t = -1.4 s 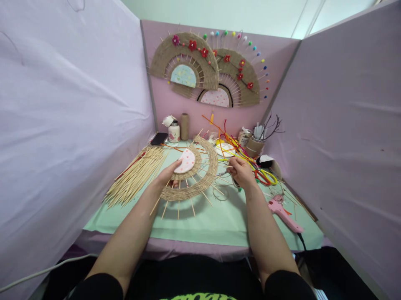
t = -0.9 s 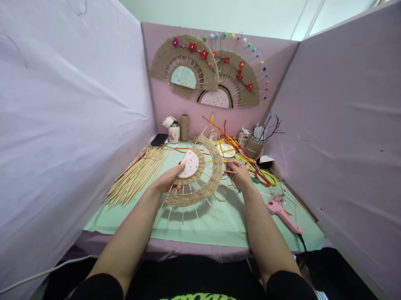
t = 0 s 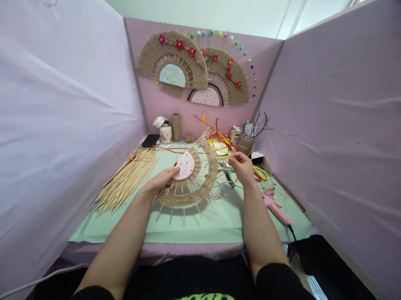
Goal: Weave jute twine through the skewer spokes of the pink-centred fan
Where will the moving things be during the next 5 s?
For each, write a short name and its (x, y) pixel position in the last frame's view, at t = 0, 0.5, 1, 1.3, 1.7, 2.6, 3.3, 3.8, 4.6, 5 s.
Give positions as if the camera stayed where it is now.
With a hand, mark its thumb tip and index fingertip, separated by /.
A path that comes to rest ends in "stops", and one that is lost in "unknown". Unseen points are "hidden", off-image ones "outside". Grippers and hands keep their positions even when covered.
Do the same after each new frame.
pink-centred woven skewer fan: (190, 173) (192, 177) (195, 182) (189, 187) (189, 195) (188, 197) (189, 199) (191, 210) (189, 196) (189, 195)
loose strand of jute twine: (224, 173) (231, 166) (229, 159) (226, 159) (227, 159) (226, 159) (218, 163) (227, 173) (227, 162) (223, 162)
left hand: (181, 168)/(182, 175) (184, 171)/(184, 178) (187, 174)/(188, 182) (181, 178)/(184, 184) (182, 189)/(185, 191) (180, 190)/(186, 191) (180, 192)/(186, 192) (183, 204)/(189, 206) (179, 191)/(187, 190) (179, 190)/(187, 188)
right hand: (229, 158)/(231, 158) (240, 154)/(240, 154) (228, 157)/(228, 155) (226, 159)/(226, 155) (229, 158)/(231, 155) (228, 157)/(228, 159) (216, 163)/(217, 167) (226, 168)/(228, 172) (238, 153)/(226, 161) (235, 153)/(221, 162)

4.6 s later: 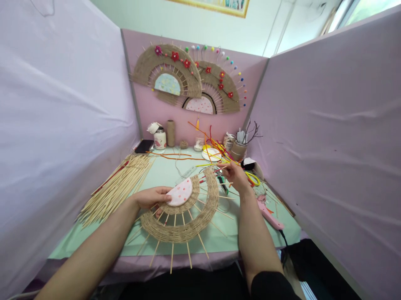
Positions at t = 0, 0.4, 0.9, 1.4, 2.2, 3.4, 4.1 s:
pink-centred woven skewer fan: (182, 204) (182, 203) (183, 191) (181, 185) (181, 183) (174, 174) (173, 172)
loose strand of jute twine: (221, 168) (216, 168) (221, 168) (220, 173) (214, 178) (213, 173) (205, 175)
left hand: (172, 199)/(181, 198) (172, 198)/(181, 195) (175, 188)/(180, 184) (174, 183)/(178, 180) (172, 180)/(176, 177) (168, 173)/(170, 171) (166, 171)/(168, 171)
right hand: (230, 160)/(220, 167) (227, 160)/(215, 168) (228, 160)/(221, 167) (226, 162)/(222, 163) (213, 172)/(209, 170) (219, 166)/(216, 165) (206, 171)/(203, 171)

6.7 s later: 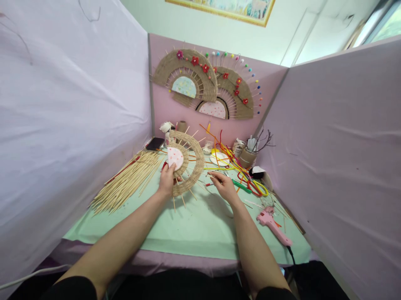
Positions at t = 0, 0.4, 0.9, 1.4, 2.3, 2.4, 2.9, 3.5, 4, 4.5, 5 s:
pink-centred woven skewer fan: (182, 162) (175, 159) (181, 161) (184, 162) (172, 154) (171, 154) (171, 156) (170, 157) (165, 155) (164, 155) (172, 157)
loose strand of jute twine: (208, 176) (208, 177) (205, 179) (207, 182) (207, 177) (207, 177) (205, 179) (203, 181) (204, 178) (197, 183) (204, 183)
left hand: (176, 163)/(176, 164) (171, 161)/(171, 162) (174, 163)/(178, 164) (182, 167)/(187, 165) (177, 163)/(175, 154) (177, 163)/(176, 154) (178, 165)/(179, 157) (179, 167)/(180, 158) (177, 164)/(176, 157) (175, 163)/(175, 155) (180, 166)/(182, 159)
right hand: (212, 177)/(208, 173) (211, 177)/(207, 176) (206, 180)/(201, 179) (205, 181)/(200, 179) (212, 176)/(209, 174) (211, 177)/(207, 176) (207, 180)/(202, 178) (205, 183)/(199, 180) (208, 179)/(204, 176) (198, 186)/(194, 184) (202, 183)/(200, 187)

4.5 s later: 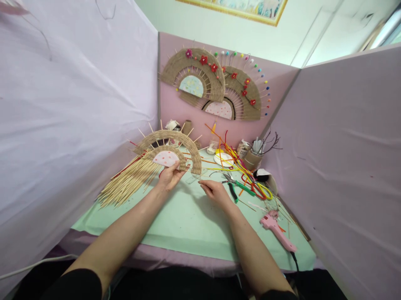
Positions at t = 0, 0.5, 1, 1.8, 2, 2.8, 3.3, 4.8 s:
pink-centred woven skewer fan: (169, 152) (177, 156) (172, 155) (173, 154) (175, 156) (180, 157) (180, 159) (188, 166)
loose strand of jute twine: (200, 182) (208, 182) (210, 179) (210, 179) (211, 179) (209, 182) (209, 182) (213, 179)
left hand: (180, 161)/(180, 153) (185, 165)/(187, 158) (181, 163)/(181, 157) (183, 164)/(182, 157) (183, 164)/(184, 158) (185, 166)/(188, 163) (184, 164)/(184, 162) (186, 166)/(190, 168)
right hand: (202, 186)/(198, 183) (206, 182)/(204, 186) (213, 177)/(215, 184) (213, 177)/(214, 184) (214, 177)/(214, 183) (210, 178)/(208, 183) (212, 177)/(210, 182) (214, 176)/(214, 181)

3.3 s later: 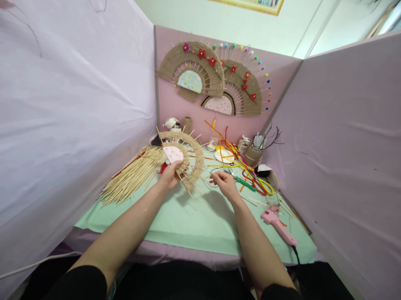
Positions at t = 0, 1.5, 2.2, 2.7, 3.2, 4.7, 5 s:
pink-centred woven skewer fan: (180, 156) (188, 163) (186, 165) (189, 169) (189, 168) (181, 204) (181, 204)
loose strand of jute twine: (209, 178) (213, 175) (216, 173) (218, 174) (219, 172) hidden hidden
left hand: (184, 161)/(184, 159) (186, 163)/(190, 165) (183, 163)/(187, 166) (184, 166)/(189, 170) (183, 165)/(188, 171) (181, 170)/(173, 174) (186, 166)/(186, 170)
right hand: (212, 173)/(210, 179) (214, 173)/(215, 178) (217, 175)/(219, 177) (217, 175)/(217, 177) (218, 173)/(218, 175) (209, 152)/(208, 152) unknown

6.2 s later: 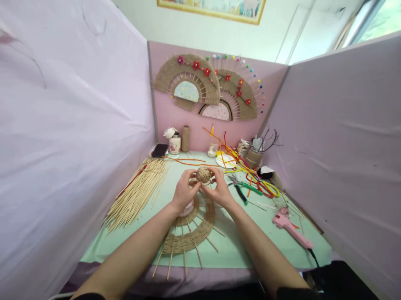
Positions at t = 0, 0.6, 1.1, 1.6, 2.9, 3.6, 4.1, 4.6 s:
small ball of jute twine: (204, 176) (207, 182) (208, 183) (208, 183) (208, 179) (207, 182) (208, 184) (203, 176)
left hand: (201, 182)/(199, 173) (204, 190)/(209, 187) (202, 190)/(208, 189) (202, 190)/(204, 188) (203, 182)/(206, 176) (205, 191)/(207, 179) (206, 192)/(207, 182) (200, 182)/(199, 176)
right hand: (204, 183)/(206, 169) (210, 185)/(208, 180) (213, 184)/(210, 183) (217, 185)/(214, 183) (212, 186)/(212, 172) (214, 185)/(212, 179) (218, 184)/(216, 176) (226, 178)/(227, 174)

